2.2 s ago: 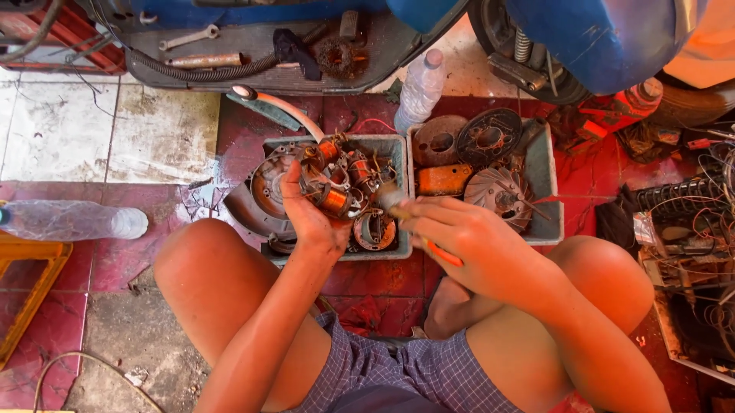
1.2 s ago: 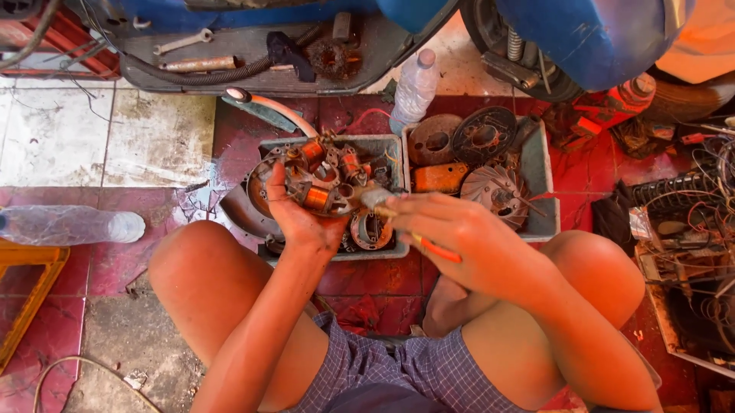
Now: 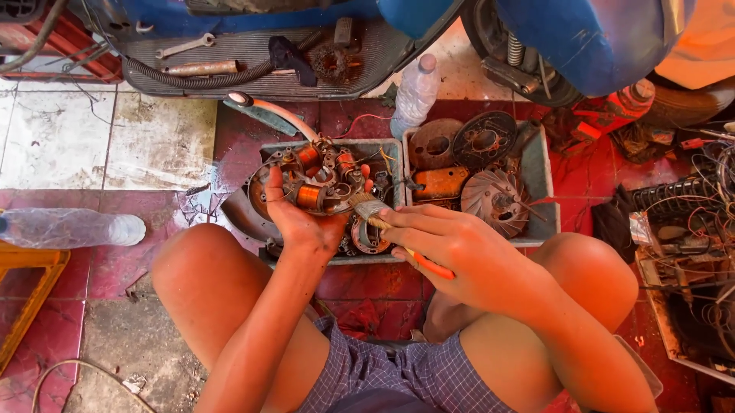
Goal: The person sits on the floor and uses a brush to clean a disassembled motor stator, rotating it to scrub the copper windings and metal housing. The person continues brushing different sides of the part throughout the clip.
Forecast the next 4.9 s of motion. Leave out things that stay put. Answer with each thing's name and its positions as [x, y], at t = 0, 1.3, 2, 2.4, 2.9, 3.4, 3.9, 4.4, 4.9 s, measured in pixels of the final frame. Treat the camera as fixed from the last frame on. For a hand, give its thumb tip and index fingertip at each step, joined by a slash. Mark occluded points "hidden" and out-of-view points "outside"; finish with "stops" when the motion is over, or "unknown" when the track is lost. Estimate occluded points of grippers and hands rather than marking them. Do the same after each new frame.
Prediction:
paintbrush with yellow and orange handle: [397, 237] [391, 247] [400, 240] [410, 228] [407, 235] [406, 250] [401, 241] [397, 232] [398, 251]
left hand: [278, 169]/[330, 147] [280, 168]/[321, 148] [281, 168]/[333, 150] [275, 169]/[322, 148] [273, 173]/[318, 148] [271, 164]/[338, 142] [271, 171]/[311, 160] [282, 172]/[314, 166] [298, 169]/[316, 161]
right hand: [402, 257]/[380, 240] [398, 264]/[377, 253] [406, 260]/[378, 246] [414, 249]/[392, 234] [403, 254]/[388, 243] [411, 267]/[391, 255] [404, 259]/[381, 248] [393, 253]/[379, 241] [398, 268]/[374, 254]

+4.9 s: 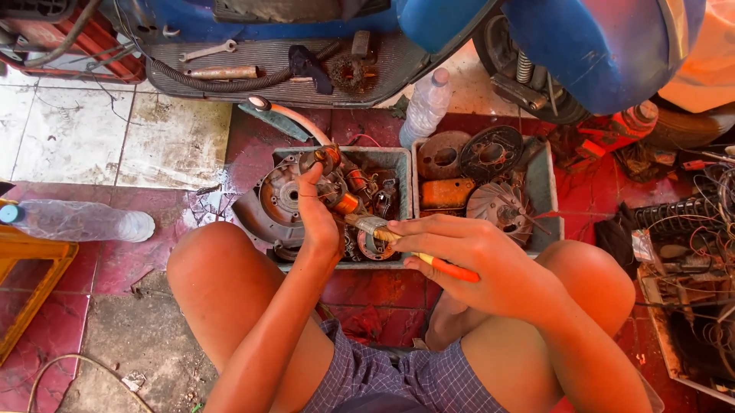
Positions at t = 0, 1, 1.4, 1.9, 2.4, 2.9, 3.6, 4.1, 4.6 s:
round metal stator with copper coils: [340, 189] [352, 192] [360, 194] [374, 197] [373, 191] [374, 198] [372, 197] [365, 212] [360, 213]
paintbrush with yellow and orange handle: [413, 249] [440, 215] [417, 215] [417, 207] [431, 185] [440, 199] [440, 222] [446, 225] [441, 238]
left hand: [314, 170]/[330, 164] [327, 161]/[354, 179] [333, 160]/[324, 180] [365, 168]/[342, 173] [325, 166]/[340, 178] [320, 173]/[352, 181] [308, 181]/[345, 173] [319, 190]/[346, 172] [310, 189]/[343, 162]
right hand: [413, 265]/[391, 251] [417, 204]/[409, 195] [387, 221]/[393, 205] [384, 215]/[398, 194] [404, 196]/[419, 202] [407, 213]/[423, 209] [399, 220]/[408, 205] [381, 246]/[401, 214] [378, 251]/[393, 230]

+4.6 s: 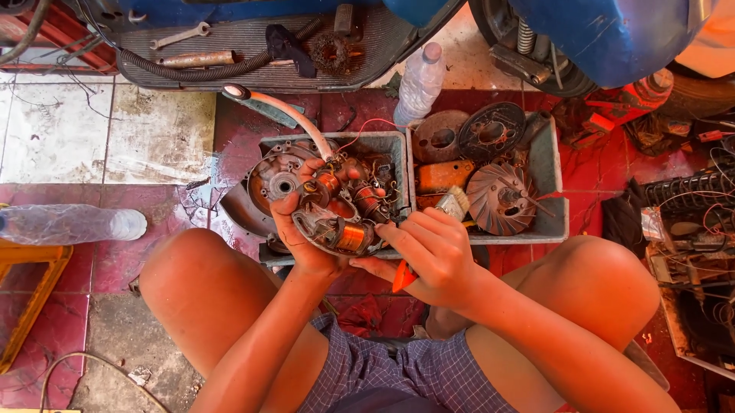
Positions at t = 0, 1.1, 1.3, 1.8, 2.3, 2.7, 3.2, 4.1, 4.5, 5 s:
round metal stator with copper coils: [341, 213] [344, 224] [351, 229] [347, 216] [355, 215] [391, 210] [402, 260] [385, 238] [378, 212] [367, 201]
paintbrush with yellow and orange handle: [428, 240] [433, 232] [440, 227] [440, 230] [421, 229] [464, 188] [467, 223] [508, 201] [403, 261] [431, 203]
left hand: [287, 189]/[321, 157] [305, 197]/[342, 174] [338, 191]/[377, 180] [309, 192]/[332, 161] [325, 189]/[336, 173] [351, 187]/[375, 194] [352, 182]/[415, 180] [350, 204]/[393, 208] [334, 180]/[383, 180] [320, 161]/[365, 161]
right hand: [361, 256]/[375, 233] [371, 246]/[373, 221] [375, 250]/[380, 220] [370, 262]/[375, 223] [365, 238]/[375, 217] [417, 205]/[428, 197] [416, 254]/[418, 231] [530, 182]/[471, 173] [384, 295]/[382, 256] [412, 223]/[417, 202]

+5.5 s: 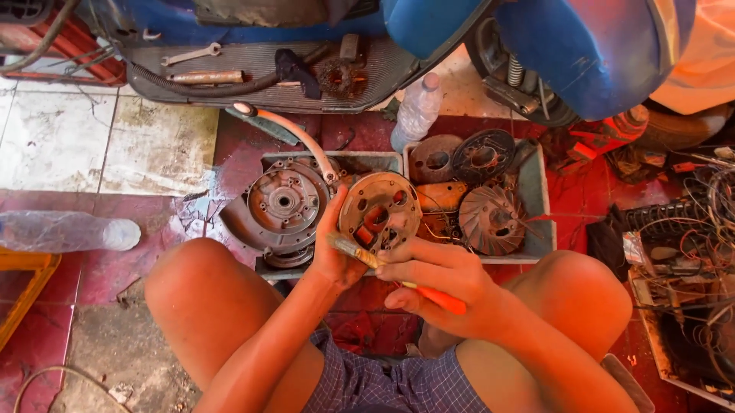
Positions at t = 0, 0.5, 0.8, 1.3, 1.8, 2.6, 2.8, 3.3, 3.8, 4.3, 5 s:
round metal stator with copper coils: [379, 213] [382, 213] [380, 211] [377, 211] [371, 210] [369, 206] [366, 201] stops
paintbrush with yellow and orange handle: [396, 274] [427, 216] [437, 210] [430, 217] [414, 234] [433, 237] [443, 217] [448, 214] [438, 227] [414, 248] [406, 237]
left hand: [338, 184]/[379, 181] [343, 182]/[380, 177] [344, 172]/[384, 175] [344, 177]/[382, 177] [329, 180]/[364, 175] [326, 177]/[369, 173] [320, 173]/[365, 167] [322, 167]/[367, 168] [322, 175]/[360, 167] [320, 177]/[356, 168] [318, 178]/[355, 172]
right hand: [381, 296]/[377, 278] [410, 229]/[410, 219] [425, 206]/[423, 209] [431, 208]/[417, 217] [410, 235]/[401, 235] [426, 236]/[431, 250] [429, 218]/[428, 218] [432, 217]/[432, 224] [424, 231]/[429, 244] [406, 252]/[400, 259] [399, 234]/[398, 243]

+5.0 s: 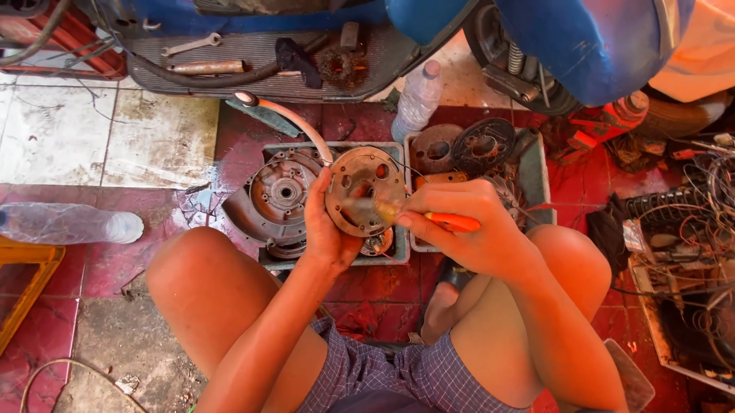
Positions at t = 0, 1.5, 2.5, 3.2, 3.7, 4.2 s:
paintbrush with yellow and orange handle: [410, 216] [414, 220] [403, 209] [418, 195] [414, 218] [415, 228]
right hand: [402, 213]/[402, 222] [402, 219]/[404, 232] [400, 207]/[393, 217] [413, 193]/[403, 200] [409, 217]/[401, 223] [408, 233]/[402, 228]

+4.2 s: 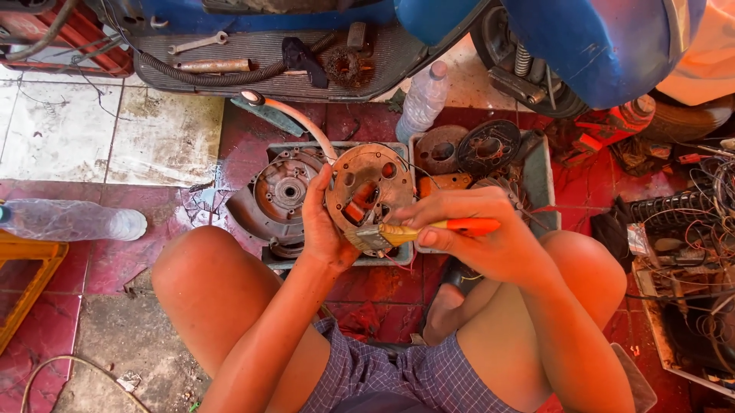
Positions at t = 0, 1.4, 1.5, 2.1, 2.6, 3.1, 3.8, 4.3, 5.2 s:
paintbrush with yellow and orange handle: [421, 231] [431, 230] [444, 199] [425, 235] [421, 214] [427, 210] [413, 230] [402, 227] [409, 220]
left hand: [329, 155]/[360, 158] [313, 167]/[343, 161] [310, 155]/[352, 150] [318, 155]/[362, 153] [326, 166]/[365, 162] [334, 168]/[368, 159] [313, 163]/[359, 158] [312, 160]/[350, 159] [301, 163]/[347, 152]
right hand: [415, 235]/[408, 230] [426, 230]/[429, 246] [439, 198]/[440, 208] [420, 232]/[424, 247] [416, 209]/[409, 217] [417, 208]/[413, 210] [410, 227]/[400, 232] [400, 239]/[394, 237] [409, 230]/[401, 228]

